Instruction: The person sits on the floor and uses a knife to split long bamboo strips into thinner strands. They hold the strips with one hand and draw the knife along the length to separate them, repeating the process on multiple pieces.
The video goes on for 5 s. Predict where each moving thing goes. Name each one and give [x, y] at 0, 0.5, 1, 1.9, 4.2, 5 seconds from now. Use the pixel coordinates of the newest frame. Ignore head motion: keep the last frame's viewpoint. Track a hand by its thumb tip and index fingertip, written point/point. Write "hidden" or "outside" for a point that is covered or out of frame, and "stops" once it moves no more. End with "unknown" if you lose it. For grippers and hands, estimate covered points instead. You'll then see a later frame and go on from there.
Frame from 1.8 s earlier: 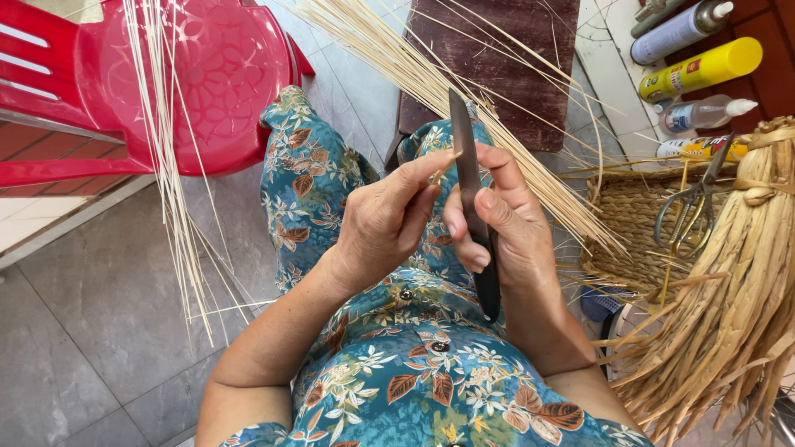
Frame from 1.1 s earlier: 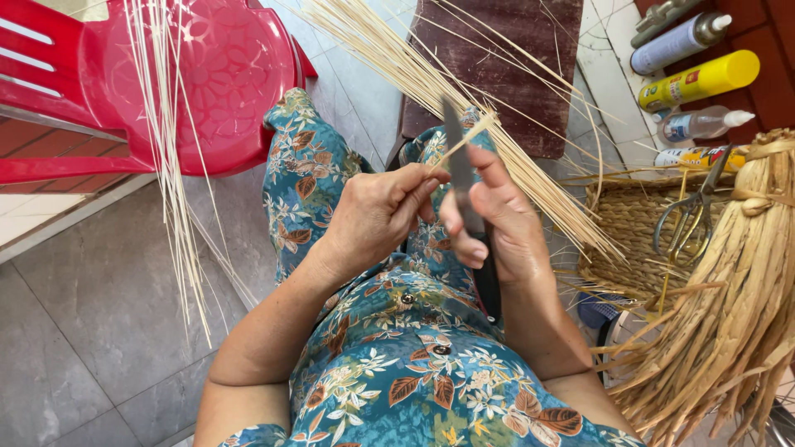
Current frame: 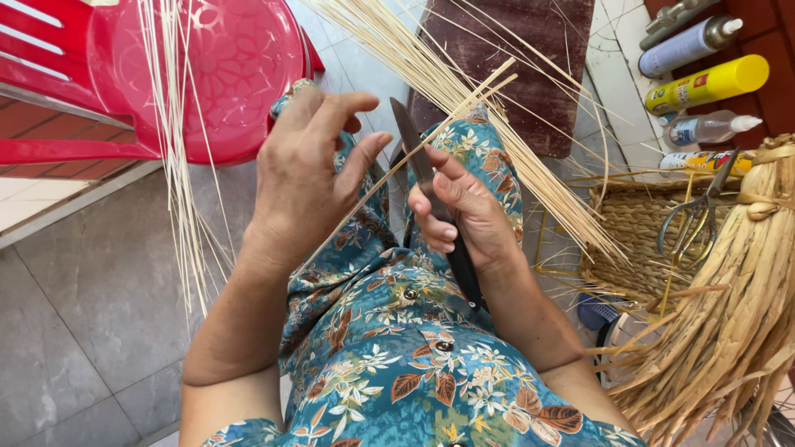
black-handled knife: [437, 205] [409, 233] [435, 204] [425, 202] [522, 263] [574, 205]
long bamboo strip: [391, 171] [463, 58] [451, 103] [448, 91] [350, 83] [379, 71]
left hand: [386, 145]/[374, 117] [461, 72]/[431, 85] [450, 108]/[427, 72] [466, 54]/[445, 46] outside [389, 48]/[394, 35]
right hand: [444, 178]/[420, 151] [396, 190]/[370, 173] [428, 159]/[408, 139] [414, 164]/[395, 146] [494, 262]/[476, 229] [552, 186]/[542, 181]

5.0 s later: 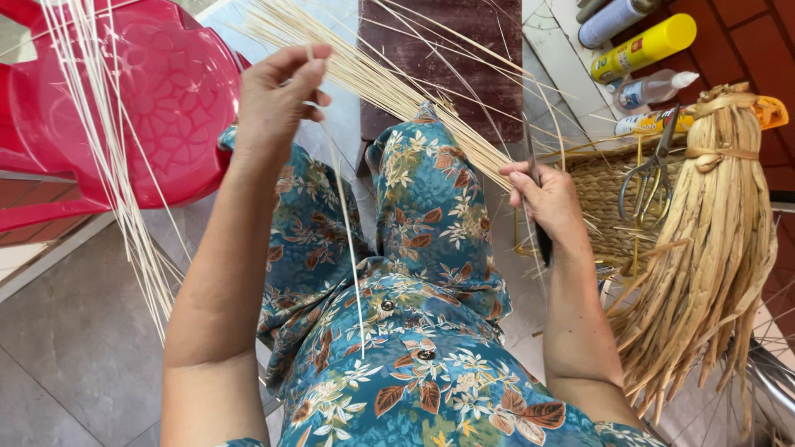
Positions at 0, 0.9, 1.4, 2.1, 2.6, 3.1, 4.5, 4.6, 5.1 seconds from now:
black-handled knife: [535, 189] [408, 214] [516, 211] [644, 171] [438, 218] [414, 174] [415, 204] [408, 210] [500, 258]
long bamboo strip: [317, 87] [342, 88] [309, 91] [130, 86] [287, 149] [366, 152] [369, 149] [368, 142] [281, 118]
left hand: [321, 63]/[326, 49] [330, 62]/[330, 63] outside outside outside [132, 280]/[160, 243] [366, 157]/[386, 151] [358, 148]/[381, 147] [278, 93]/[294, 96]
right hand: [512, 173]/[502, 169] [380, 212]/[366, 197] [490, 210]/[487, 211] [562, 160]/[569, 156] [441, 192]/[398, 190] [407, 167]/[395, 129] [410, 200]/[399, 152] [403, 206]/[389, 163] [481, 251]/[464, 215]

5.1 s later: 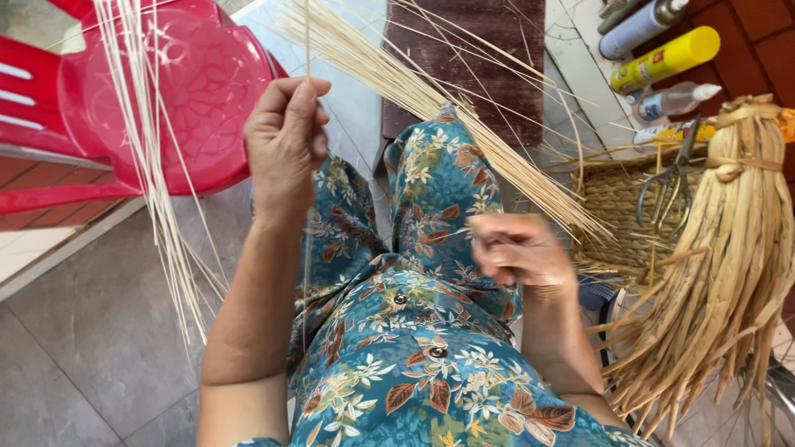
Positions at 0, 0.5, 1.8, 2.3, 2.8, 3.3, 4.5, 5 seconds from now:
black-handled knife: [515, 258] [548, 218] [464, 220] [502, 199] [466, 214] [542, 180] [450, 206] [588, 148]
long bamboo strip: [308, 112] [394, 156] [432, 199] [436, 203] [425, 198] [417, 205] [419, 177] [372, 195]
left hand: [306, 87]/[322, 91] [387, 166]/[396, 166] [407, 219]/[410, 215] [396, 231]/[398, 225] [402, 218]/[404, 212] [363, 233]/[366, 227] [372, 205]/[373, 205] [333, 217]/[336, 216]
right hand: [496, 250]/[481, 214] [538, 199]/[550, 160] [459, 211]/[455, 178] [491, 185]/[489, 160] [459, 203]/[457, 174] [540, 164]/[540, 135] [436, 197]/[429, 158] [601, 101]/[604, 80]

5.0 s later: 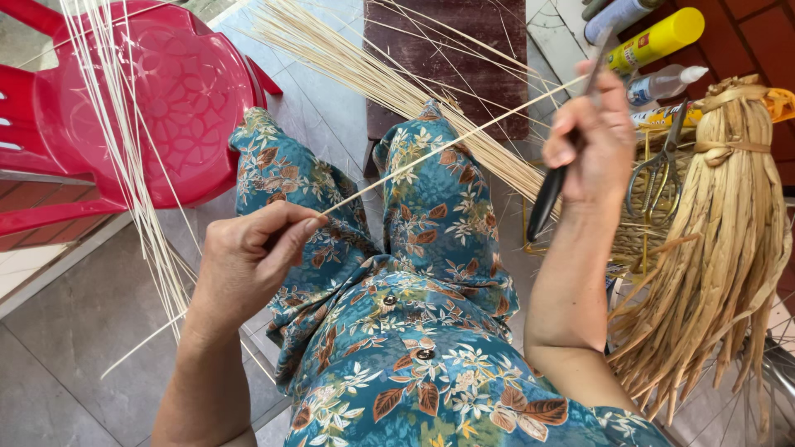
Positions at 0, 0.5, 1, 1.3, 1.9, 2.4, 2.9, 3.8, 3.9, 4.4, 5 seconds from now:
black-handled knife: [571, 134] [428, 195] [568, 141] [550, 149] [468, 193] [475, 167] [432, 196] [442, 190] [461, 177] [428, 198] [469, 173]
long bamboo strip: [354, 196] [396, 176] [332, 204] [337, 169] [353, 54] [425, 138] [411, 165] [410, 169] [395, 181] [399, 177] [387, 191]
left hand: [315, 220]/[318, 219] [368, 201]/[369, 198] [307, 222]/[314, 219] [111, 112]/[130, 101] [225, 55]/[226, 47] [411, 216]/[419, 199] [387, 189]/[389, 179] [352, 213]/[354, 202] [343, 218]/[346, 207] [372, 204]/[378, 189] [352, 221]/[357, 209]
right hand: [581, 85]/[583, 64] [416, 185]/[410, 150] [589, 89]/[587, 66] [561, 114]/[569, 74] [460, 190]/[452, 121] [469, 147]/[464, 97] [423, 182]/[416, 145] [433, 171]/[429, 149] [451, 157]/[444, 140] [421, 187]/[413, 159] [465, 151]/[462, 133]

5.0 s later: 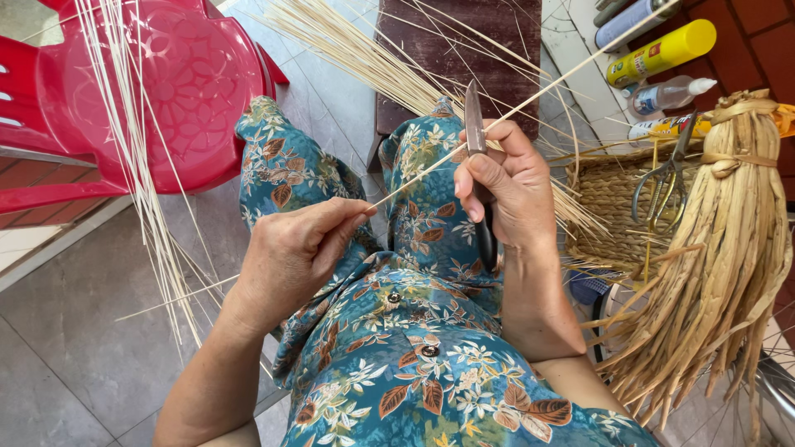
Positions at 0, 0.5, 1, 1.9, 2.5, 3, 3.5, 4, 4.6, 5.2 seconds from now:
black-handled knife: [479, 176] [494, 174] [520, 164] [490, 187] [469, 176] [544, 150] [552, 164] [458, 173] [497, 156] [562, 143]
long bamboo strip: [397, 190] [394, 191] [374, 205] [349, 183] [374, 189] [353, 205] [319, 185] [377, 178] [372, 183] [348, 198]
left hand: [362, 219]/[367, 207] [355, 219]/[359, 210] [335, 233]/[339, 220] [326, 204]/[334, 193] [326, 224]/[333, 212] [308, 231]/[313, 218] [305, 201]/[316, 191] [350, 202]/[354, 199] [335, 211]/[339, 203] [311, 221]/[317, 211]
right hand: [477, 154]/[474, 136] [488, 150]/[483, 133] [521, 136]/[515, 117] [473, 162]/[472, 117] [463, 156]/[453, 129] [549, 121]/[542, 94] [553, 122]/[565, 66] [445, 154]/[435, 131] [490, 133]/[479, 107] [564, 109]/[560, 85]

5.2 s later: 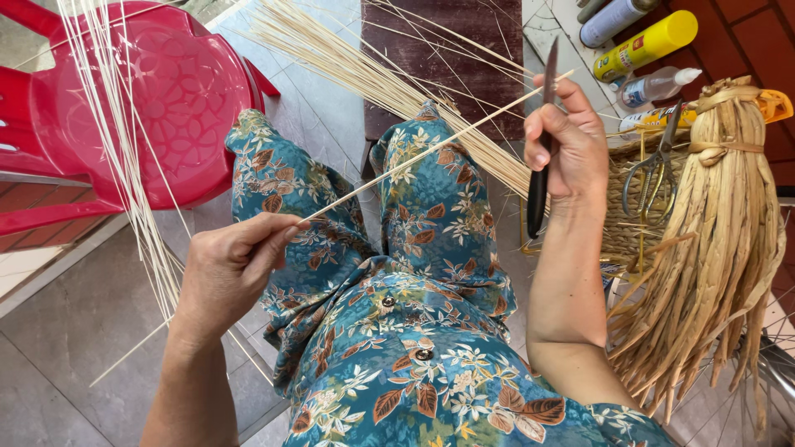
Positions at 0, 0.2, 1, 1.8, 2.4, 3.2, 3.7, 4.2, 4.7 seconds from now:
black-handled knife: [544, 139] [546, 139] [614, 132] [408, 212] [441, 187] [430, 189] [523, 140] [451, 190] [511, 139]
long bamboo strip: [333, 205] [333, 214] [269, 219] [372, 182] [370, 189] [366, 194] [350, 209] [349, 187] [340, 146]
left hand: [297, 231]/[302, 220] [302, 236]/[306, 224] [260, 227]/[269, 215] [360, 197]/[361, 190] [346, 213]/[348, 208] [351, 212]/[354, 200] [330, 225]/[333, 217] [336, 203]/[341, 191] [268, 199]/[269, 191]
right hand: [544, 105]/[539, 81] [555, 104]/[548, 81] [639, 84]/[645, 60] [392, 201]/[377, 170] [428, 171]/[417, 140] [418, 170]/[412, 150] [528, 107]/[522, 89] [438, 169]/[432, 114] [521, 102]/[523, 55]

